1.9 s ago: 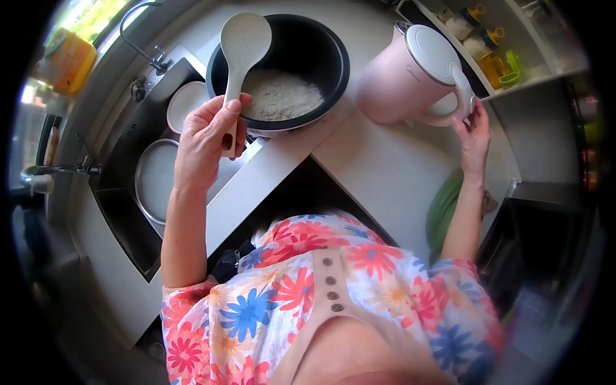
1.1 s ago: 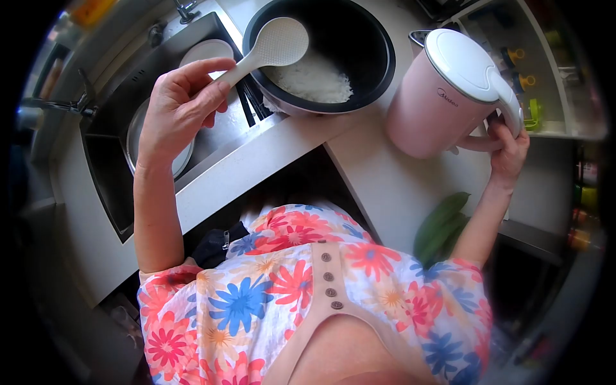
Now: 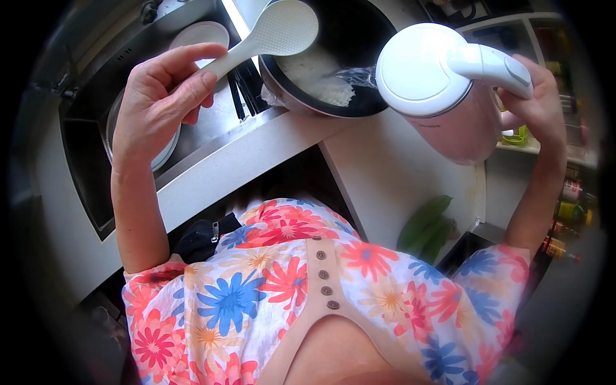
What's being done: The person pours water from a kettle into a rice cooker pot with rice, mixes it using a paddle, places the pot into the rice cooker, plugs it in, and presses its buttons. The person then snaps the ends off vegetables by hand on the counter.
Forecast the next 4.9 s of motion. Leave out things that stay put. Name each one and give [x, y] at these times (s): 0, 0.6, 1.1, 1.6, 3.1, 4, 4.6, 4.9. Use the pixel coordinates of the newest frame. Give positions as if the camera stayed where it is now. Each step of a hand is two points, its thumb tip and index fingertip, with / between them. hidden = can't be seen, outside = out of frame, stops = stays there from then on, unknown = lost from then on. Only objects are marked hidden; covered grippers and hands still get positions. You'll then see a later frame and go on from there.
white rice paddle: [269, 36] [261, 39] [266, 39] [269, 44] [237, 4] outside outside outside
left hand: [212, 73]/[222, 52] [202, 80]/[216, 59] [210, 75]/[222, 58] [215, 81]/[224, 60] [226, 53]/[235, 42] [264, 25]/[261, 28] [285, 28]/[286, 20] [276, 31]/[275, 27]
right hand: [506, 93]/[497, 79] [504, 81]/[487, 56] [501, 73]/[486, 51] [507, 89]/[494, 70] [482, 125]/[491, 119] [459, 130]/[465, 123] [405, 74]/[399, 69] [405, 65]/[397, 60]

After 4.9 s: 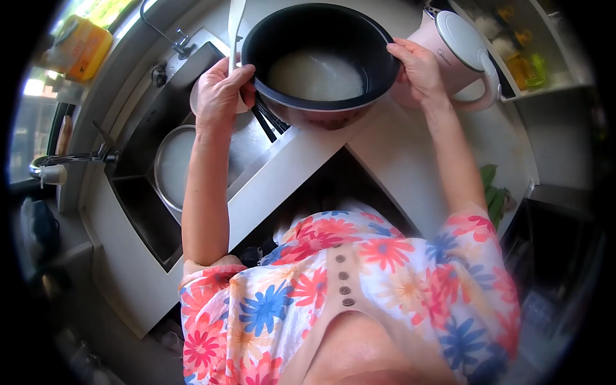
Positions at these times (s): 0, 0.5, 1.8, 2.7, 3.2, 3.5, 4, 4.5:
white rice paddle: [235, 24] [220, 47] [270, 20] [294, 84] [313, 37] [320, 81] [327, 72] [323, 55]
black rice cooker inner pot: [321, 63] [313, 79] [307, 55] [307, 67] stops
left hand: [252, 65]/[252, 61] [248, 98]/[238, 78] [286, 32]/[303, 19] [239, 73]/[241, 67] stops
right hand: [389, 45]/[382, 43] [389, 70]/[384, 58] [302, 76]/[292, 26] [328, 74]/[332, 79] [340, 32]/[346, 28] [362, 68]/[347, 66] [361, 60]/[361, 61] [356, 54]/[350, 50]

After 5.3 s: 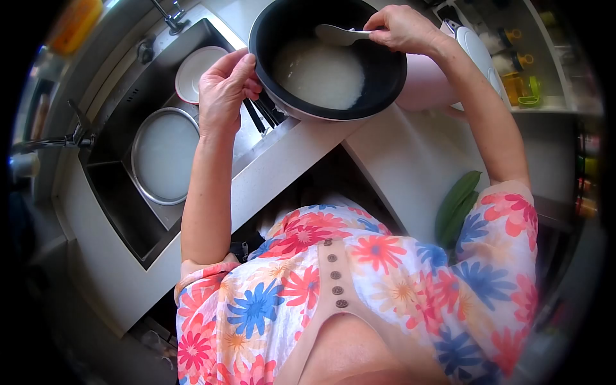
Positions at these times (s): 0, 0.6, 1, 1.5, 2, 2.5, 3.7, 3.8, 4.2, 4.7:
white rice paddle: [342, 36] [339, 97] [355, 40] [343, 90] [383, 26] [414, 21] outside outside [120, 55] [88, 100]
black rice cooker inner pot: [327, 58] [327, 59] [327, 60] [325, 60] [329, 58] [330, 55] [190, 152] [173, 161] [146, 174] [133, 183]
right hand: [371, 36]/[368, 32] [382, 89]/[378, 86] [385, 41]/[383, 37] [389, 86]/[387, 81] [416, 66]/[409, 67] [395, 51]/[396, 48] [248, 45]/[249, 25] [210, 55]/[212, 35] [132, 96]/[144, 68] [97, 118]/[109, 111]

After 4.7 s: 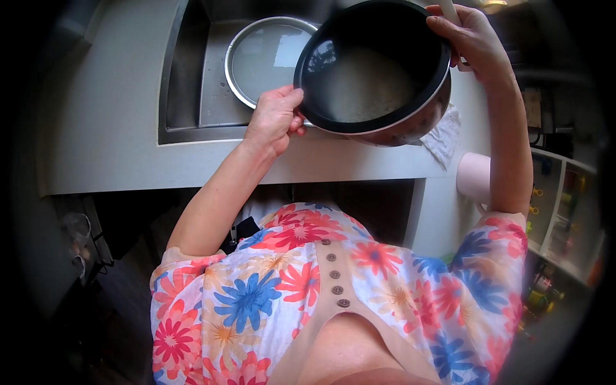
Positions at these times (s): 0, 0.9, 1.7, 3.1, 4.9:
white rice paddle: [448, 10] outside [510, 109] [520, 167] [476, 114]
black rice cooker inner pot: [372, 70] [364, 66] [426, 100] [466, 131] hidden
left hand: [302, 93]/[310, 96] [297, 89]/[302, 94] [406, 77]/[404, 66] [459, 93]/[456, 88] unknown
right hand: [434, 21]/[431, 26] [414, 10]/[411, 13] [487, 120]/[481, 107] [503, 168]/[501, 160] [482, 138]/[478, 133]

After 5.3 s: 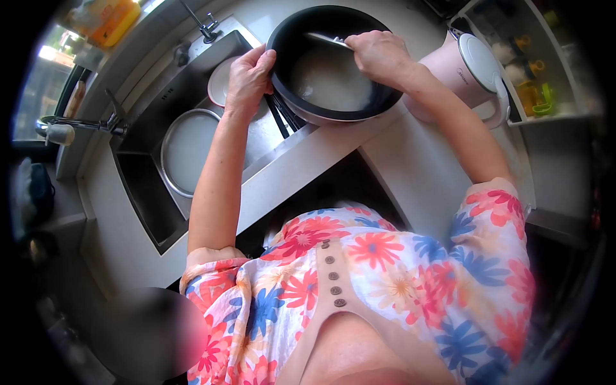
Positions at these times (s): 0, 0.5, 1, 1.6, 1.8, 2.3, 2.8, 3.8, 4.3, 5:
white rice paddle: [327, 39] [317, 54] [335, 62] [344, 96] [343, 55] [317, 84] [351, 74] [349, 51] [326, 86] [353, 46]
left hand: [274, 49]/[281, 47] [274, 51]/[278, 45] [274, 51]/[277, 47] [271, 52]/[276, 48] [272, 52]/[277, 47] [261, 53]/[262, 50] [243, 115]/[246, 107] [243, 137]/[244, 128] [247, 137]/[248, 128] [252, 137]/[253, 129]
right hand: [361, 53]/[353, 52] [355, 61]/[343, 58] [363, 59]/[360, 58] [378, 84]/[371, 81] [373, 57]/[369, 52] [350, 83]/[345, 80] [381, 62]/[380, 63] [375, 48]/[375, 46] [360, 80]/[356, 77] [377, 47]/[376, 45]

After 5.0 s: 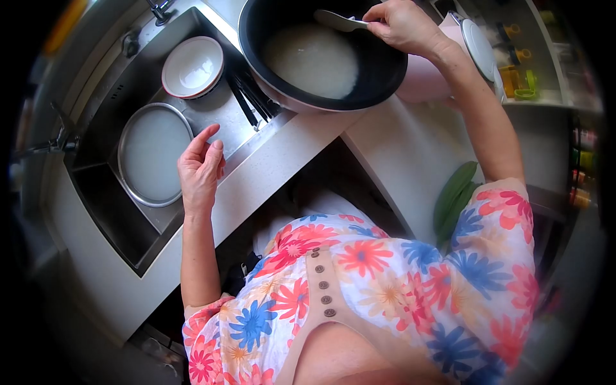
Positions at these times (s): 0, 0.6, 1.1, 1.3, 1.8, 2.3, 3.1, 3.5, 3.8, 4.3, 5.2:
pink electric kettle: [437, 69] [437, 69] [437, 69] [437, 69] [430, 58] [436, 61] [439, 58] [439, 59] [438, 56] [430, 52] [428, 56]
white rice paddle: [342, 21] [366, 55] [307, 100] [277, 97] [170, 136] [147, 167] [159, 152] [161, 148] [162, 147] [165, 146] hidden
left hand: [220, 139]/[219, 126] [240, 145]/[240, 130] [357, 162]/[358, 143] [308, 143]/[325, 143] [191, 173]/[211, 169] [170, 194]/[186, 188] [180, 181]/[194, 177] [181, 178]/[196, 175] stops
right hand: [372, 25]/[369, 22] [416, 76]/[409, 64] [358, 178]/[353, 159] [395, 178]/[399, 148] [468, 95]/[474, 89] [490, 89]/[496, 80] [501, 53]/[497, 38] [500, 48]/[491, 28] [501, 45]/[492, 22] [491, 35]/[479, 11] [492, 41]/[480, 13]

